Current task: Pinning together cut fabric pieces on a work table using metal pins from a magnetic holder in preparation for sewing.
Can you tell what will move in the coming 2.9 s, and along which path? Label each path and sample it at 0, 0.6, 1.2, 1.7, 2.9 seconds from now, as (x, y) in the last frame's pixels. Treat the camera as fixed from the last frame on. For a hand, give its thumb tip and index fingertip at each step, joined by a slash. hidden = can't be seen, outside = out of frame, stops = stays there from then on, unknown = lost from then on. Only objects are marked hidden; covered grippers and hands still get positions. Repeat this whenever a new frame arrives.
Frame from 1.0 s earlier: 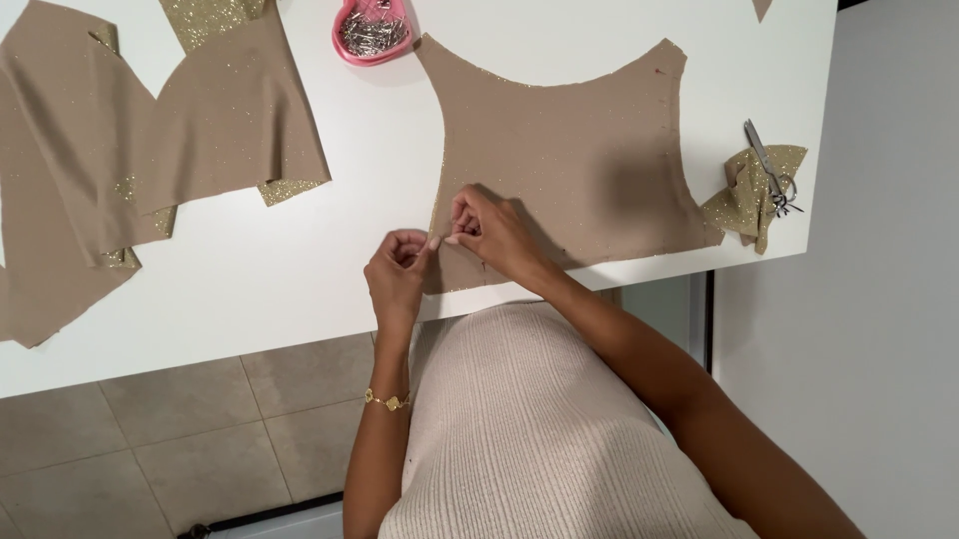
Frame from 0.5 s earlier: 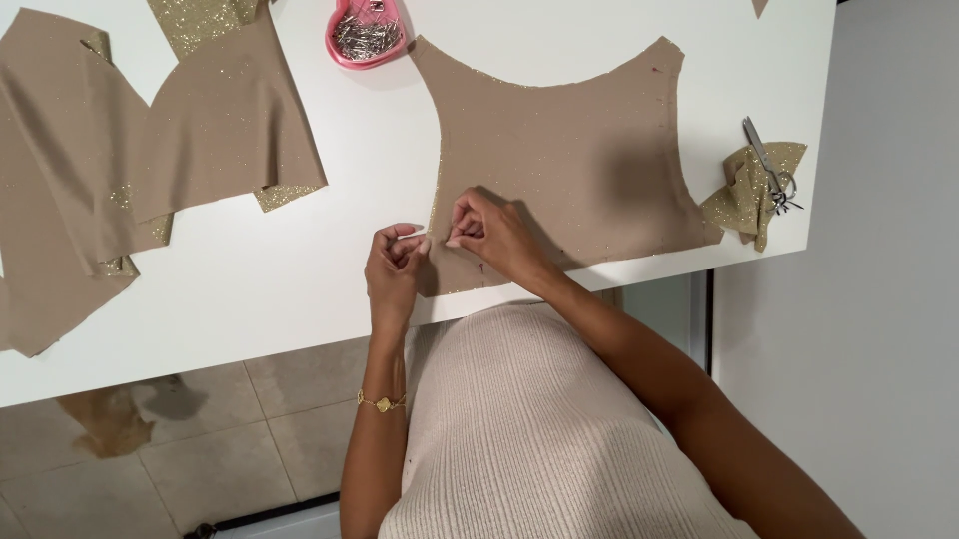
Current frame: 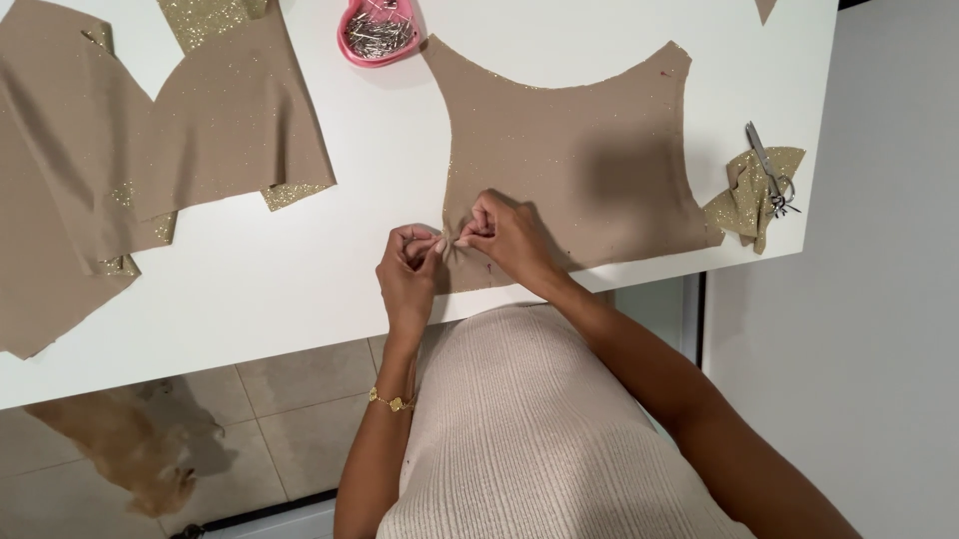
metal sewing pin: hidden hidden hidden (379, 35) (465, 212)
left hand: (445, 240)/(430, 233) (449, 240)/(432, 231) (458, 235)/(447, 241) (432, 209)/(395, 251) (459, 219)/(452, 222)
right hand: (465, 241)/(478, 227) (462, 242)/(481, 231) (432, 80)/(434, 73) (381, 41)/(377, 30) (469, 212)/(478, 221)

